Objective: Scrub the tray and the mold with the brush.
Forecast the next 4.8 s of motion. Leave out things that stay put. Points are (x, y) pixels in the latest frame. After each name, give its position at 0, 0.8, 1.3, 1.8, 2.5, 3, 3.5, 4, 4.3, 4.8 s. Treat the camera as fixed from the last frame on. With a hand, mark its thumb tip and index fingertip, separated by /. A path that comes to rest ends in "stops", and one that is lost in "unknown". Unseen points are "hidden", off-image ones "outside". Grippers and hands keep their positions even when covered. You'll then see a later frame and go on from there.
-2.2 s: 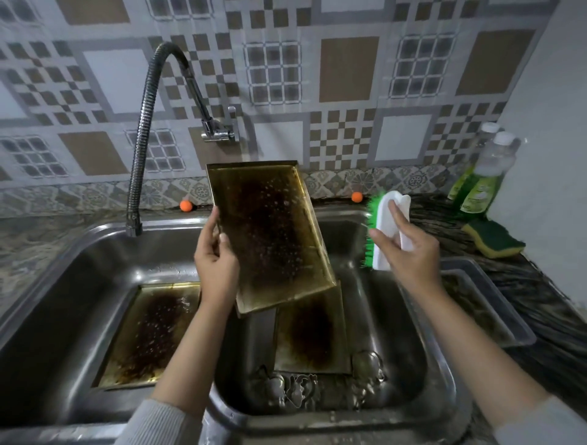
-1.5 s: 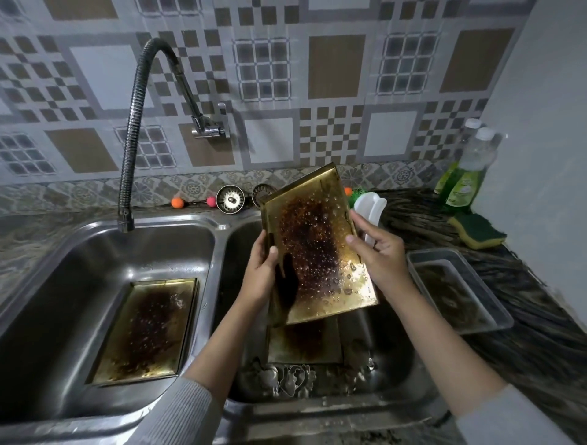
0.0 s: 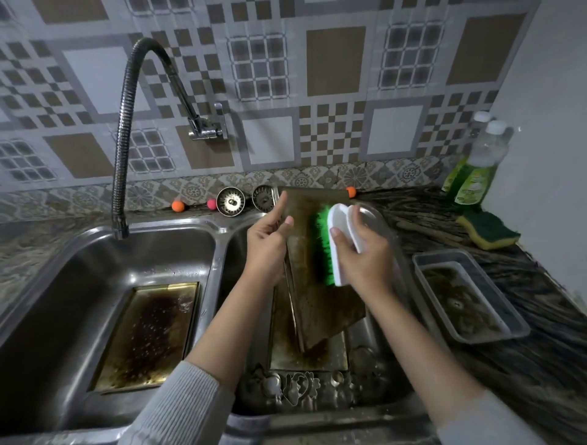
white scrub brush with green bristles: (337, 243) (285, 298) (320, 257) (346, 257) (218, 251) (180, 261) (247, 269) (329, 287) (361, 293) (361, 288)
stained golden metal tray: (316, 271) (297, 244) (286, 276) (294, 291) (168, 286) (150, 326) stops
stained golden metal tray: (307, 353) (307, 353) (307, 353) (307, 353) (307, 353) (307, 353) (307, 353) (307, 353) (308, 320) (305, 299)
left hand: (289, 223)/(282, 198) (257, 219)/(249, 194) (275, 209)/(268, 197) (272, 249)/(268, 239) (113, 299)/(116, 276) (103, 324)/(113, 305) (137, 299)/(133, 293) (281, 320)/(274, 307) (276, 330)/(277, 319) (283, 296)/(283, 272)
right hand: (334, 229)/(355, 204) (284, 294)/(299, 255) (279, 304)/(291, 259) (323, 294)/(321, 262) (194, 280)/(201, 256) (157, 275)/(171, 257) (231, 275)/(239, 260) (313, 293)/(318, 279) (346, 300)/(348, 285) (351, 289)/(355, 267)

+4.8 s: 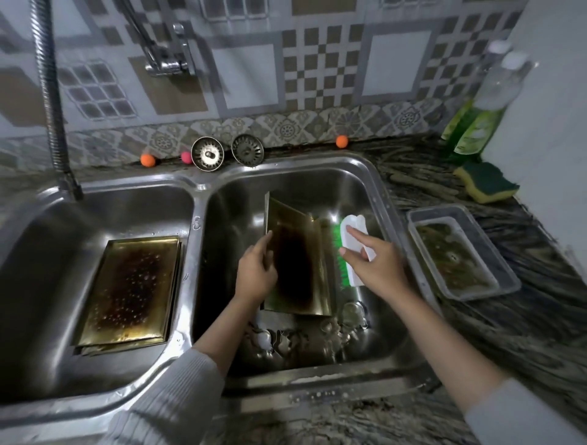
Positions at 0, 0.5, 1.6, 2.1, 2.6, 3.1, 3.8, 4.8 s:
white scrub brush with green bristles: (352, 248) (318, 206) (314, 229) (302, 257) (385, 206) (381, 199) (354, 200) (333, 223)
stained golden metal tray: (293, 260) (299, 242) (303, 226) (306, 239) (291, 235) (320, 234) (319, 232) (314, 247)
left hand: (270, 257)/(269, 232) (268, 244)/(270, 203) (280, 235)/(278, 201) (268, 244)/(266, 212) (234, 238)/(233, 209) (274, 243)/(270, 221) (324, 203)/(328, 185) (280, 247)/(278, 200)
right hand: (342, 249)/(346, 226) (307, 200)/(329, 170) (302, 227)/(328, 192) (299, 255)/(316, 213) (357, 229)/(367, 183) (349, 234)/(351, 203) (323, 235)/(336, 198) (332, 211)/(342, 183)

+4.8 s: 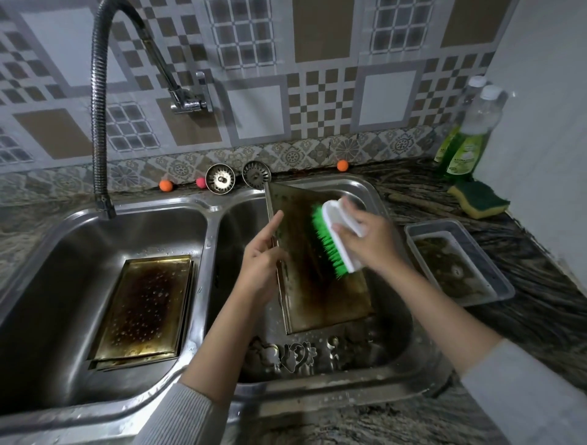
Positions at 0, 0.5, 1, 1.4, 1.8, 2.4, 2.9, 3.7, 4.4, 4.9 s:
white scrub brush with green bristles: (336, 237) (340, 237) (315, 258) (354, 245) (335, 239) (367, 219) (316, 227) (168, 257) (196, 252) (298, 272)
stained golden metal tray: (318, 259) (310, 250) (314, 259) (307, 263) (301, 251) (309, 254) (255, 264) (121, 300) (140, 305) (138, 305)
left hand: (288, 259)/(285, 216) (283, 253)/(277, 209) (291, 264)/(290, 221) (285, 265)/(281, 222) (297, 216)/(311, 215) (292, 219)/(303, 220) (206, 280)/(202, 258) (81, 306)/(82, 284) (123, 295)/(123, 282) (265, 339)/(281, 316)
right hand: (334, 226)/(342, 201) (338, 227)/(354, 199) (313, 250)/(328, 217) (344, 246)/(362, 209) (311, 282)/(312, 249) (346, 253)/(339, 231) (294, 257)/(288, 234) (159, 262)/(167, 230) (187, 253)/(202, 212) (291, 272)/(303, 232)

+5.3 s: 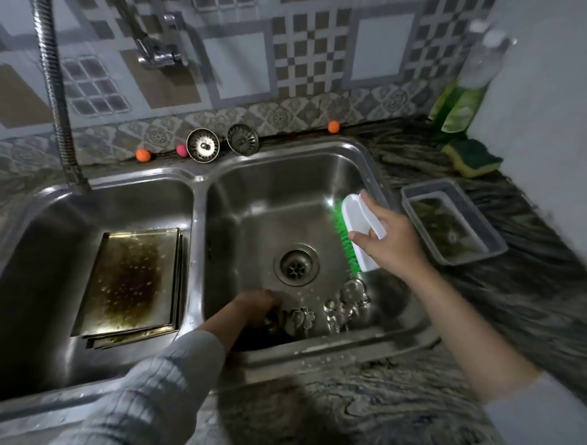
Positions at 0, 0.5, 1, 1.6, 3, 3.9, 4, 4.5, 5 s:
white scrub brush with green bristles: (357, 232) (452, 217) (445, 221) (379, 214) (347, 230) (351, 231) (350, 223) (335, 213) (315, 219)
small metal cookie mold: (273, 319) (304, 248) (347, 238) (360, 231) (306, 228) (322, 233) (324, 232) (318, 232) (290, 216)
left hand: (269, 322)/(277, 307) (314, 249)/(306, 238) (342, 235)/(338, 213) (364, 237)/(357, 207) (312, 231)/(298, 203) (327, 232)/(315, 206) (327, 229)/(319, 203) (323, 224)/(320, 204) (293, 210)/(288, 193)
right hand: (350, 232)/(361, 191) (438, 210)/(441, 173) (435, 214)/(439, 179) (375, 208)/(384, 164) (346, 219)/(353, 185) (347, 222)/(354, 185) (347, 215)/(354, 178) (336, 201)/(346, 171) (317, 207)/(326, 177)

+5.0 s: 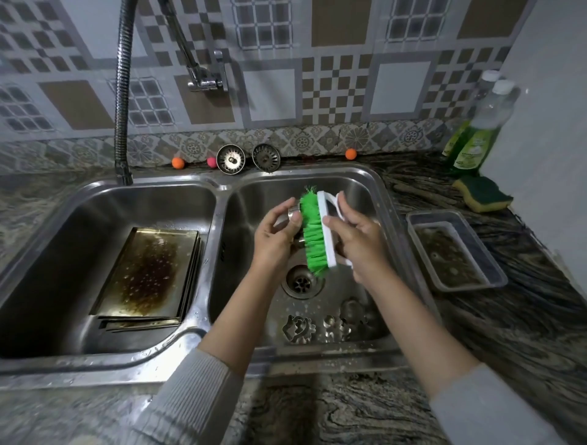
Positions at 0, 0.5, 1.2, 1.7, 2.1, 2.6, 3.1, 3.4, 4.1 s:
white scrub brush with green bristles: (319, 230) (301, 263) (278, 283) (331, 274) (361, 256) (445, 245) (420, 226) (357, 236) (343, 257)
small metal cookie mold: (295, 223) (171, 250) (178, 320) stops
heart-shaped metal cookie mold: (295, 328) (295, 328) (295, 328) (295, 328) (301, 326) (331, 245) (347, 232) (333, 233) (295, 234)
left hand: (300, 220)/(298, 205) (185, 245)/(175, 231) (187, 318)/(198, 288) (298, 303)/(295, 280) (306, 318)/(301, 303) (337, 242)/(334, 236) (352, 235)/(351, 218) (338, 227)/(341, 213) (299, 222)/(297, 216)
right hand: (322, 219)/(333, 194) (297, 253)/(307, 226) (272, 273)/(287, 245) (326, 267)/(337, 238) (357, 250)/(367, 220) (435, 237)/(441, 208) (415, 217)/(429, 182) (354, 227)/(365, 194) (338, 246)/(344, 214)

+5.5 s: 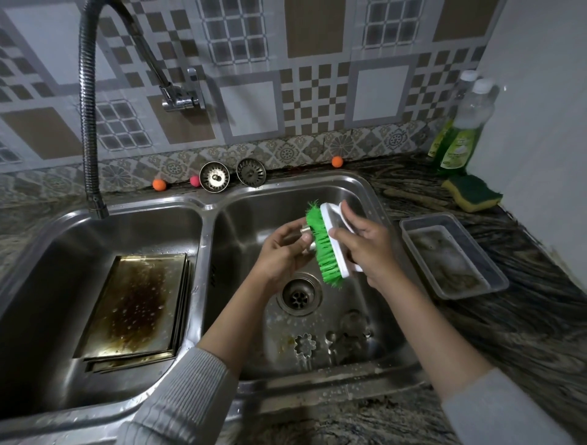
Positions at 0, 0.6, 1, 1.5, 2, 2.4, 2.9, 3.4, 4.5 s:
white scrub brush with green bristles: (329, 241) (322, 266) (319, 265) (263, 293) (284, 299) (332, 289) (376, 276) (447, 248) (357, 257)
heart-shaped metal cookie mold: (307, 239) (289, 232) (243, 248) (154, 333) (171, 351) hidden hidden hidden hidden
flower-shaped metal cookie mold: (305, 346) (305, 346) (305, 346) (305, 346) (305, 346) (305, 346) (307, 341) (322, 263) (310, 242)
left hand: (311, 240)/(315, 224) (292, 232)/(294, 220) (242, 247)/(242, 228) (165, 343)/(168, 322) (180, 327)/(182, 307) (301, 327)/(296, 298) (310, 342)/(311, 325) (331, 258)/(324, 256) (305, 237)/(309, 230)
right hand: (329, 230)/(339, 204) (319, 256)/(327, 225) (313, 255)/(319, 223) (257, 284)/(267, 252) (278, 288)/(292, 257) (327, 278)/(337, 247) (370, 268)/(378, 237) (434, 239)/(438, 208) (351, 248)/(358, 212)

